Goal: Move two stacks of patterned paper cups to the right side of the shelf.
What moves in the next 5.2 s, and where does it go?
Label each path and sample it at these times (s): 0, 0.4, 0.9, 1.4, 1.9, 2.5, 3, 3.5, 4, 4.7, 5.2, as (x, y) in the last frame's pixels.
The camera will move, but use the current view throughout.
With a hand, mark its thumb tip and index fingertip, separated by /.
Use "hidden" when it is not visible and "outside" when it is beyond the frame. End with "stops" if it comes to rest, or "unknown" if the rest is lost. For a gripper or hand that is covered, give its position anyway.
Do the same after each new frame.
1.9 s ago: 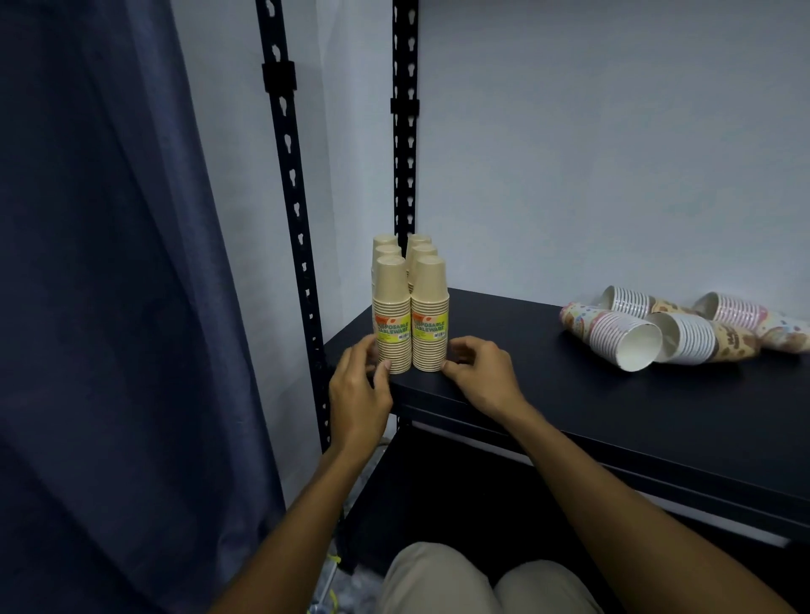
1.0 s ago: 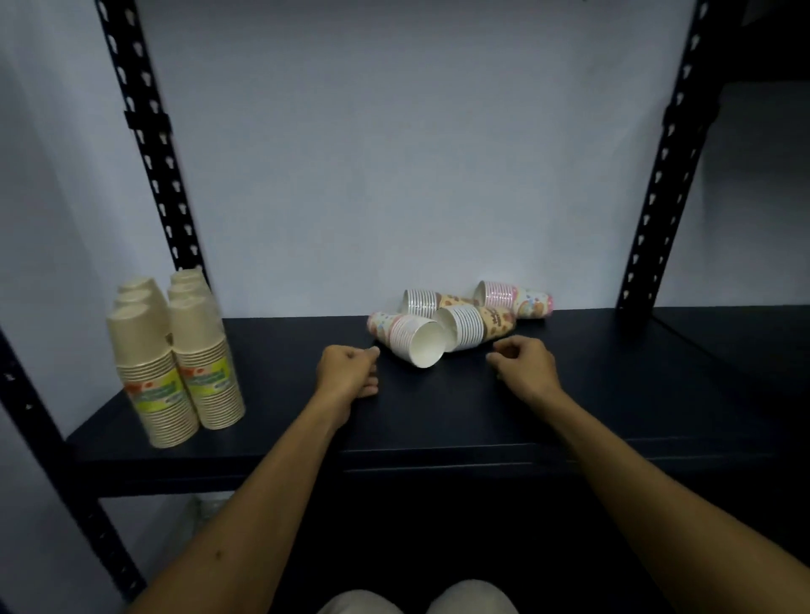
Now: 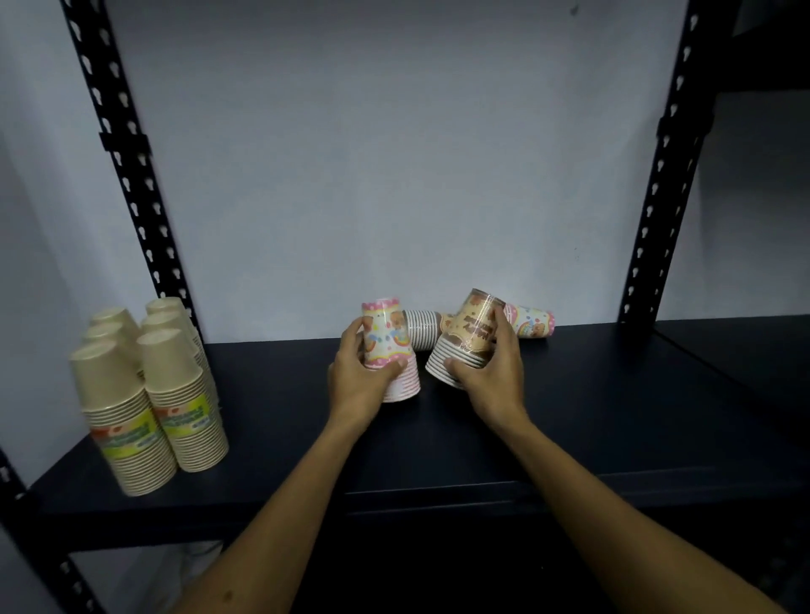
pink patterned paper cup stack: (389, 348) (389, 354) (391, 353) (388, 355) (386, 354) (386, 354) (386, 354) (403, 353) (590, 350) (628, 327) (628, 327)
brown patterned birthday cup stack: (467, 338) (446, 350) (445, 351) (441, 353) (439, 354) (440, 355) (440, 354) (457, 354) (658, 360) (690, 337) (689, 337)
left hand: (405, 363)/(368, 320) (409, 380)/(365, 336) (398, 401)/(367, 351) (394, 394)/(374, 349) (396, 393)/(371, 355) (396, 391)/(370, 354) (397, 392)/(371, 355) (411, 391)/(388, 358) (592, 393)/(570, 356) (627, 362)/(601, 336) (628, 368)/(605, 337)
right hand: (450, 365)/(494, 308) (442, 392)/(463, 324) (441, 394)/(461, 339) (439, 393)/(456, 341) (432, 392)/(454, 348) (432, 392)/(454, 351) (433, 392)/(456, 350) (450, 393)/(472, 352) (646, 400)/(673, 362) (680, 367)/(707, 338) (681, 372)/(707, 342)

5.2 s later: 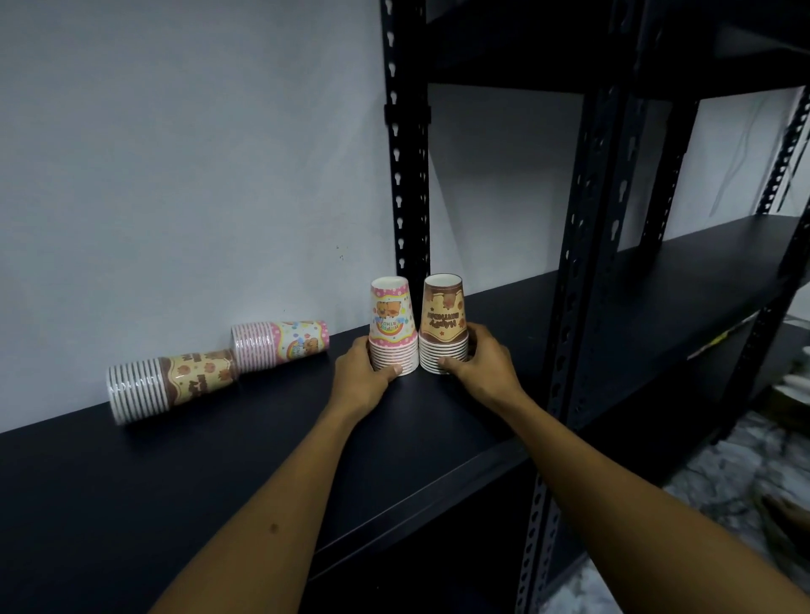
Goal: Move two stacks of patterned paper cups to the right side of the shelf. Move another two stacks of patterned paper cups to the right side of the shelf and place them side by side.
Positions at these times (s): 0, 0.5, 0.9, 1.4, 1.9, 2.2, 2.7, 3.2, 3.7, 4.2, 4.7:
pink patterned paper cup stack: (280, 343) (280, 343) (280, 343) (280, 343) (280, 343) (279, 339) (141, 298) (20, 415) (17, 420) (22, 422) (27, 424)
brown patterned birthday cup stack: (172, 382) (172, 382) (172, 382) (172, 382) (172, 382) (172, 382) (172, 382) (196, 387) (190, 386) (200, 376) (201, 375)
left hand: (399, 368)/(377, 339) (399, 366)/(377, 337) (400, 366)/(377, 338) (390, 378)/(355, 338) (267, 364)/(265, 319) (257, 360)/(254, 318) (149, 343)/(111, 314) (57, 457)/outside (66, 458)/outside (76, 461)/outside (75, 463)/(0, 443)
right hand: (441, 361)/(459, 326) (442, 361)/(457, 326) (443, 360)/(459, 325) (448, 358)/(472, 332) (313, 411)/(329, 373) (297, 407)/(318, 380) (293, 406)/(313, 380) (189, 402)/(222, 384) (167, 374)/(201, 351) (138, 369)/(152, 322) (140, 440)/(166, 365)

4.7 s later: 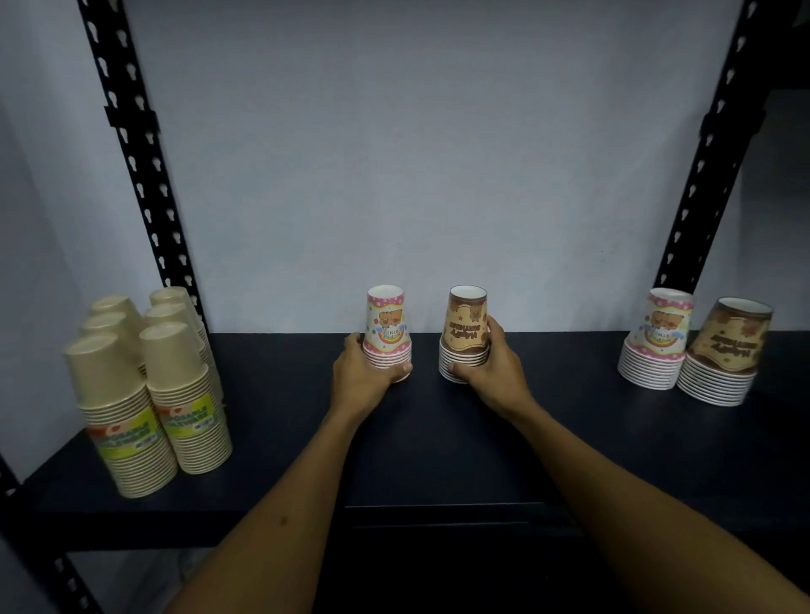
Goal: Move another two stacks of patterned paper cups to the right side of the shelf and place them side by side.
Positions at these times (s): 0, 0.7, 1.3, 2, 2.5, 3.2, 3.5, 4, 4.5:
pink patterned paper cup stack: (387, 332) (387, 333) (388, 334) (446, 344) (643, 369) (681, 366) stops
brown patterned birthday cup stack: (464, 333) (441, 333) (440, 333) (498, 345) (713, 383) (746, 383) stops
left hand: (412, 366)/(371, 339) (391, 366)/(374, 338) (392, 365)/(376, 339) (441, 378)/(427, 348) (623, 407)/(605, 372) (666, 404)/(642, 372) (661, 410)/(642, 375) (661, 410)/(638, 377) (660, 409)/(635, 377)
right hand: (450, 365)/(471, 318) (432, 370)/(445, 332) (431, 371)/(444, 334) (487, 384)/(504, 351) (699, 429)/(721, 392) (731, 429)/(772, 393) (736, 433)/(767, 402) (734, 430)/(764, 400) (733, 429)/(759, 399)

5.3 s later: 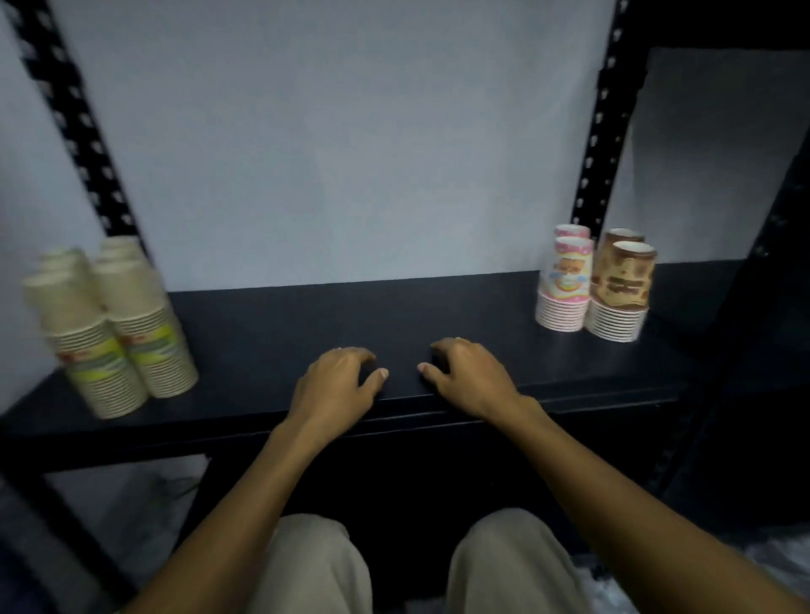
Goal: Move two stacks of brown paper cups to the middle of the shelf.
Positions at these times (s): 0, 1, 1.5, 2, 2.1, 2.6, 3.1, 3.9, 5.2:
plain brown paper cup stack: (86, 346) (102, 344) (101, 345) (238, 311) (272, 302) (323, 275) (322, 273) (322, 271) (316, 225)
plain brown paper cup stack: (147, 329) (157, 328) (161, 329) (281, 302) (312, 295) (357, 272) (354, 271) (354, 270) (350, 223)
plain brown paper cup stack: (61, 265) (61, 265) (61, 265) (61, 265) (61, 265) (61, 265) (61, 265) (61, 265) (94, 322)
plain brown paper cup stack: (118, 254) (118, 254) (118, 254) (118, 254) (118, 254) (118, 254) (118, 254) (118, 254) (144, 311)
left hand: (386, 366)/(374, 354) (124, 389)/(80, 359) (126, 386)/(90, 360) (253, 349)/(231, 322) (285, 339)/(264, 311) (330, 308)/(315, 282) (333, 315)/(322, 293) (333, 317)/(316, 291) (126, 363)/(78, 340)
right hand: (420, 362)/(434, 358) (144, 371)/(167, 329) (154, 371)/(173, 330) (275, 338)/(288, 304) (307, 329)/(319, 297) (350, 302)/(362, 277) (354, 309)/(363, 278) (355, 311)/(370, 277) (149, 358)/(169, 320)

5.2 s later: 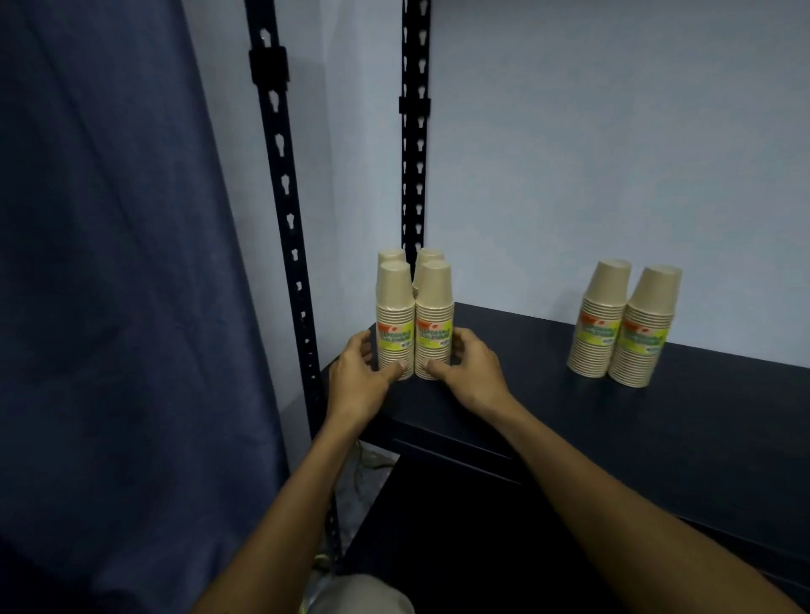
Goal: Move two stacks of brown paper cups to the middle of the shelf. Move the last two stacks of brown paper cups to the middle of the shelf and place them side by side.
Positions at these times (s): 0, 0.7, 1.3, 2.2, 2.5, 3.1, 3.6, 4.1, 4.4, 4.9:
plain brown paper cup stack: (395, 320) (507, 334) (607, 340) stops
plain brown paper cup stack: (433, 320) (553, 339) (660, 350) (655, 346) stops
plain brown paper cup stack: (391, 254) (391, 254) (391, 254) (391, 254) (391, 254) (391, 254) (391, 254) (391, 254) (391, 254) (394, 306)
plain brown paper cup stack: (429, 254) (429, 254) (429, 254) (429, 254) (429, 254) (429, 254) (429, 254) (429, 254) (429, 254) (430, 306)
left hand: (407, 363)/(376, 330) (511, 378)/(491, 346) (607, 383)/(579, 350) (603, 389)/(572, 365) (601, 389)/(574, 364) (599, 387)/(575, 359) (575, 382)/(552, 351) (458, 366)/(448, 346) (401, 348)/(377, 325) (403, 338)/(384, 309)
right hand: (423, 363)/(441, 331) (540, 382)/(552, 350) (641, 394)/(661, 361) (644, 394)/(657, 368) (645, 394)/(655, 368) (644, 394)/(658, 368) (654, 411)/(684, 383) (511, 393)/(519, 357) (432, 347)/(456, 311) (425, 347)/(437, 306)

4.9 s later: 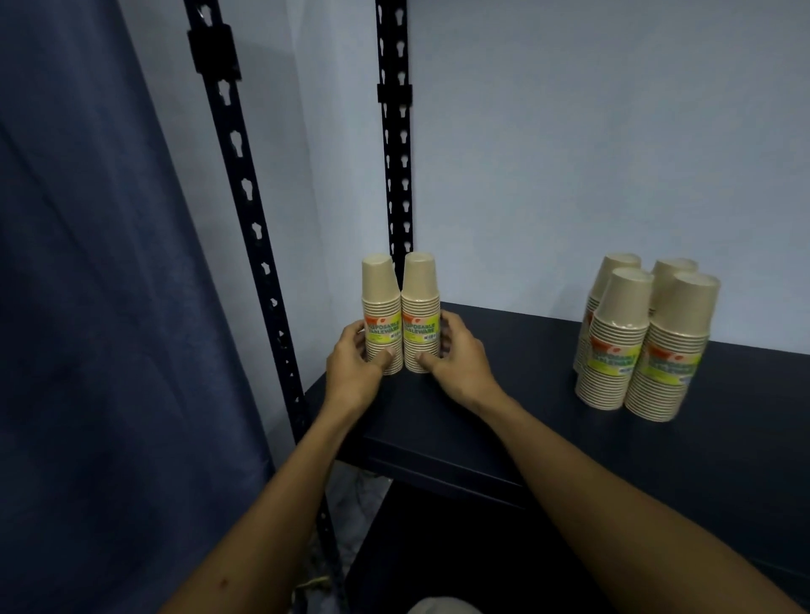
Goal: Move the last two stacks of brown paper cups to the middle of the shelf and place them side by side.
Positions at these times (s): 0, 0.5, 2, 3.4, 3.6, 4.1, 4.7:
plain brown paper cup stack: (382, 315) (454, 342) (616, 367) stops
plain brown paper cup stack: (421, 313) (502, 347) (681, 380) (672, 374) stops
left hand: (394, 349)/(372, 319) (464, 390)/(447, 349) (625, 438)/(601, 391) (626, 434)/(595, 393) (627, 438)/(594, 391) (632, 430)/(589, 384) (573, 318)/(573, 320)
right hand: (418, 358)/(430, 312) (499, 400)/(511, 343) (681, 446)/(690, 396) (676, 450)/(681, 403) (675, 448)/(683, 403) (675, 445)/(685, 400) (758, 333)/(719, 340)

